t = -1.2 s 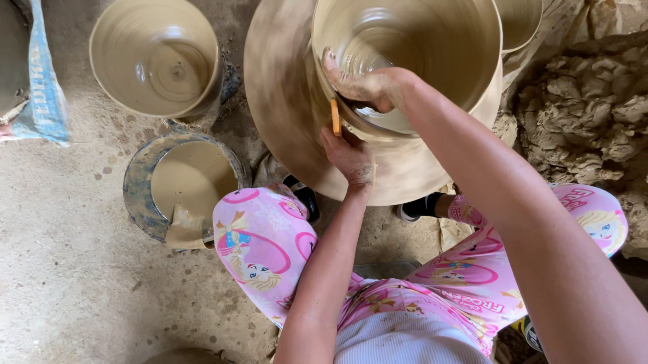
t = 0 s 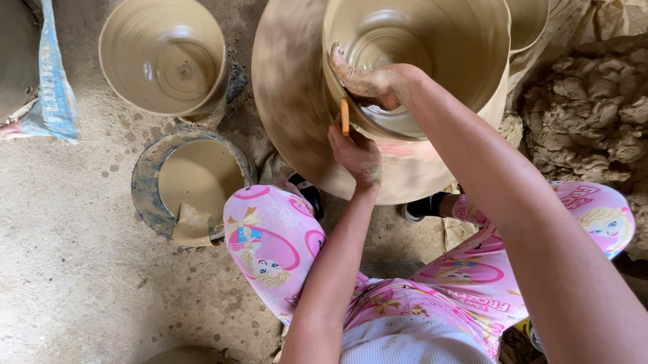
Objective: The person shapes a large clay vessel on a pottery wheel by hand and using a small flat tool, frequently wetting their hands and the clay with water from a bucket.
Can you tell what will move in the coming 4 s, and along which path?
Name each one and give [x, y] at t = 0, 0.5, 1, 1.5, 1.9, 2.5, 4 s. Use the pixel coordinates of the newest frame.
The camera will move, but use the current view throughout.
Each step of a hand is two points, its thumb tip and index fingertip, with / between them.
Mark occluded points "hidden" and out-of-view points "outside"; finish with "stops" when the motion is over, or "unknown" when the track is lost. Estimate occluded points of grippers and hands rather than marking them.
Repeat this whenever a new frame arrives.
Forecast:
small flat orange scraper: [345, 116] [344, 116] [346, 115] [350, 117] [349, 119] [348, 125] [85, 158]
left hand: [353, 130]/[345, 117] [356, 129]/[349, 124] [359, 129]/[351, 120] [363, 130]/[355, 118] [361, 127]/[353, 117] [364, 129]/[359, 121] [148, 174]/[127, 160]
right hand: [340, 79]/[361, 87] [340, 77]/[362, 85] [339, 74]/[362, 84] [327, 77]/[350, 92] [322, 85]/[344, 98] [320, 92]/[343, 115] outside

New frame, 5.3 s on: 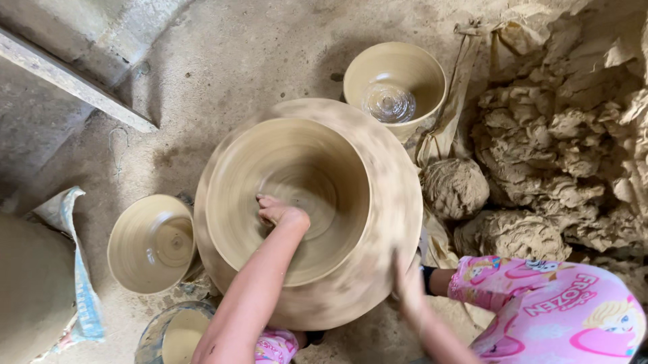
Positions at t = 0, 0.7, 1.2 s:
right hand: [392, 247]/[400, 236] [478, 297]/[448, 237] [421, 230]/[428, 186]

